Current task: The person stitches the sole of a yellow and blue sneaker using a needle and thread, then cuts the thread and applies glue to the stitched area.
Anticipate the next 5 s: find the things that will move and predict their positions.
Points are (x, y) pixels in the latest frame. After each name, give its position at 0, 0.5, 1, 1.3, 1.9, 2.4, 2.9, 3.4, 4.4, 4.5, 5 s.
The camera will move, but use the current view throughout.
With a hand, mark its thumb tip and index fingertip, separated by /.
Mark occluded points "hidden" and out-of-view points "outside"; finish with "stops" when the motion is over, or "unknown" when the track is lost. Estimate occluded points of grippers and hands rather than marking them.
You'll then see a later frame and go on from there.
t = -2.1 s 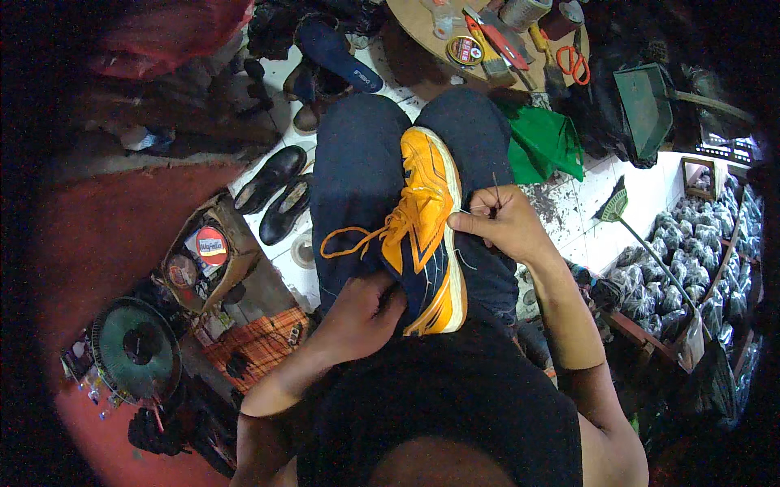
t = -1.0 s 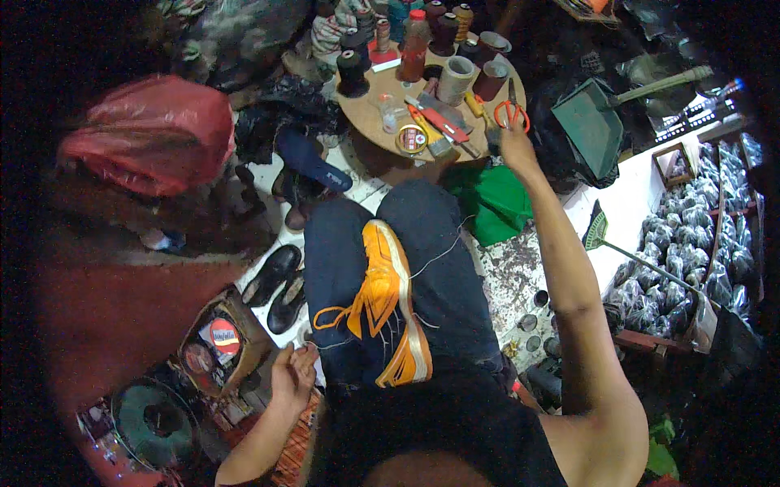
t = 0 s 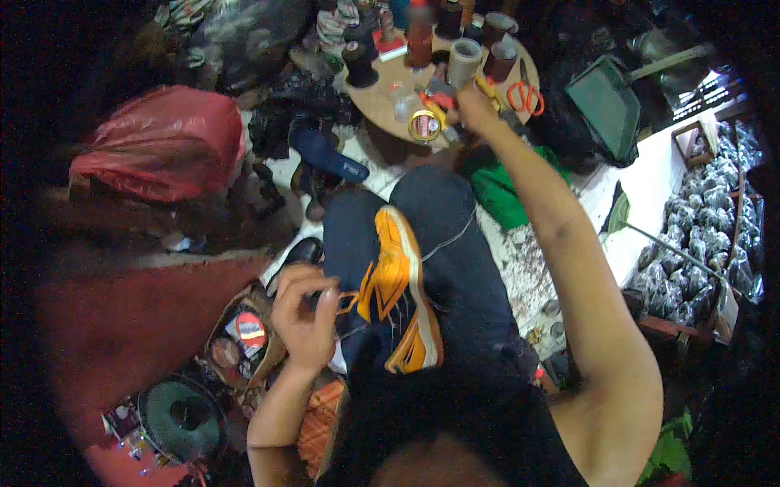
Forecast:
yellow and blue sneaker: (401, 290) (404, 316) (405, 312) (401, 280) (402, 296) (402, 302) (403, 297) (401, 292) (425, 294) stops
red utility knife: (444, 101) (527, 214) (450, 278) (448, 279) (560, 249) (463, 319) (462, 318) (460, 319) (578, 249) (589, 259) (482, 338)
white thread piece: (453, 237) (455, 238) (439, 225) (459, 279) (462, 267) stops
white thread piece: (351, 331) (351, 331) (351, 331) (351, 331) (351, 331) (351, 331) (351, 331) (351, 331) (351, 331) (351, 331) (398, 316)
left hand: (332, 290)/(330, 283) (425, 260)/(418, 247) (419, 256)/(415, 251) (416, 319)/(425, 310) (422, 306)/(423, 295) (416, 283)/(418, 280) (419, 303)/(424, 294) (423, 313)/(428, 304) (449, 364)/(445, 342) (451, 359)/(442, 335) (393, 332)/(379, 327)
right hand: (453, 117)/(460, 104) (527, 227)/(530, 212) (469, 294)/(466, 276) (468, 292)/(465, 275) (560, 260)/(563, 249) (478, 333)/(475, 311) (471, 332)/(467, 309) (464, 329)/(465, 310) (612, 277)/(614, 262) (629, 292)/(630, 272) (477, 329)/(476, 322)

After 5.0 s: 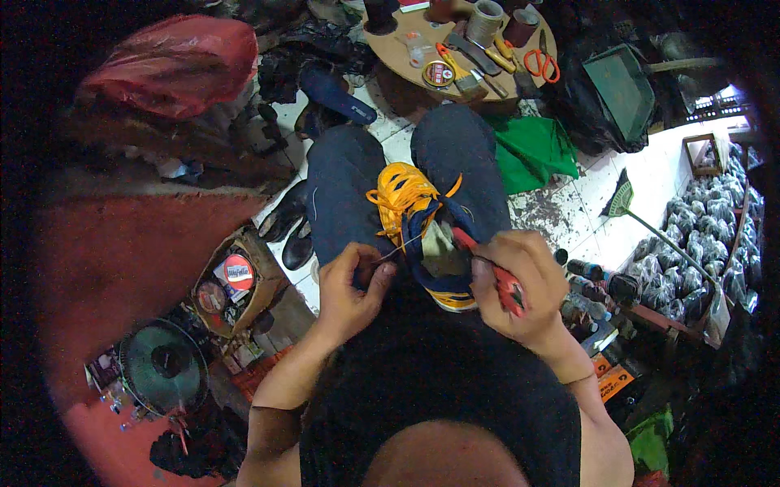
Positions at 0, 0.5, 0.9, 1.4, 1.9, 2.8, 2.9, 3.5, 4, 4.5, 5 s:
yellow and blue sneaker: (423, 231) (421, 227) (421, 227) (421, 227) (421, 227) (416, 221) (417, 221) (341, 180) (329, 179) (370, 175) (383, 181)
red utility knife: (490, 264) (468, 241) (466, 247) (470, 250) (526, 245) (462, 38) (461, 38) (428, 44) stops
small white glue bottle: (416, 52) (416, 52) (416, 52) (416, 52) (416, 52) (416, 52) (416, 52) (416, 52) (422, 40) (537, 116) (529, 191)
white thread piece: (396, 250) (403, 249) (339, 271) (363, 253) (331, 247) hidden hidden hidden hidden hidden hidden
left hand: (389, 267)/(375, 260) (393, 262)/(372, 278) (397, 274)/(381, 298) (324, 243)/(314, 265) (374, 277)/(365, 270) (403, 231)/(418, 225) (405, 229)/(423, 224) (296, 201)/(338, 178) (273, 206)/(320, 172) (300, 215)/(356, 177) (315, 218)/(377, 185)
right hand: (482, 261)/(484, 250) (459, 236)/(462, 226) (462, 238)/(462, 238) (460, 242)/(464, 238) (531, 235)/(531, 230) (472, 63)/(479, 63) (472, 65)/(482, 63) (434, 62)/(453, 45) (434, 28)/(432, 31) (521, 127)/(522, 104) (484, 217)/(504, 149)

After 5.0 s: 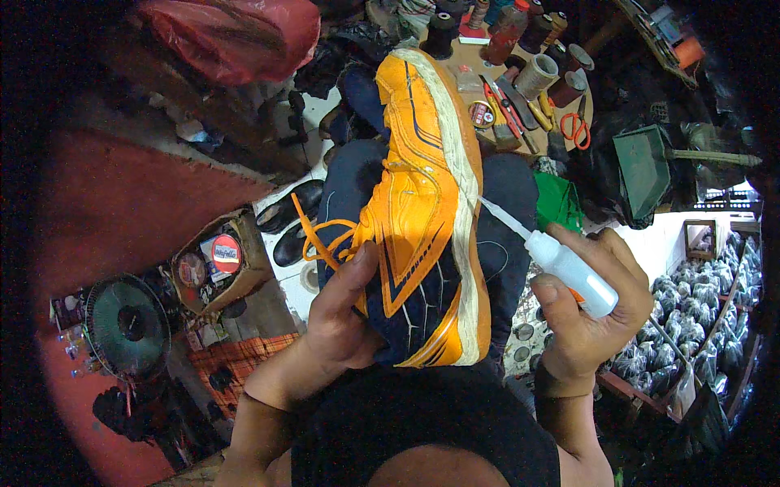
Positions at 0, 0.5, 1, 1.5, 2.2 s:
yellow and blue sneaker: (427, 219) (416, 217) (418, 220) (418, 222) (411, 209)
small white glue bottle: (565, 268) (537, 270) (523, 274) (508, 276) (522, 267)
left hand: (354, 240)/(417, 220) (350, 248)/(412, 224) (350, 245)/(412, 220) (347, 233)/(413, 210) (378, 256)/(420, 235)
right hand: (521, 282)/(556, 226) (501, 280)/(535, 227) (496, 279)/(522, 230) (488, 276)/(509, 232) (494, 270)/(517, 230)

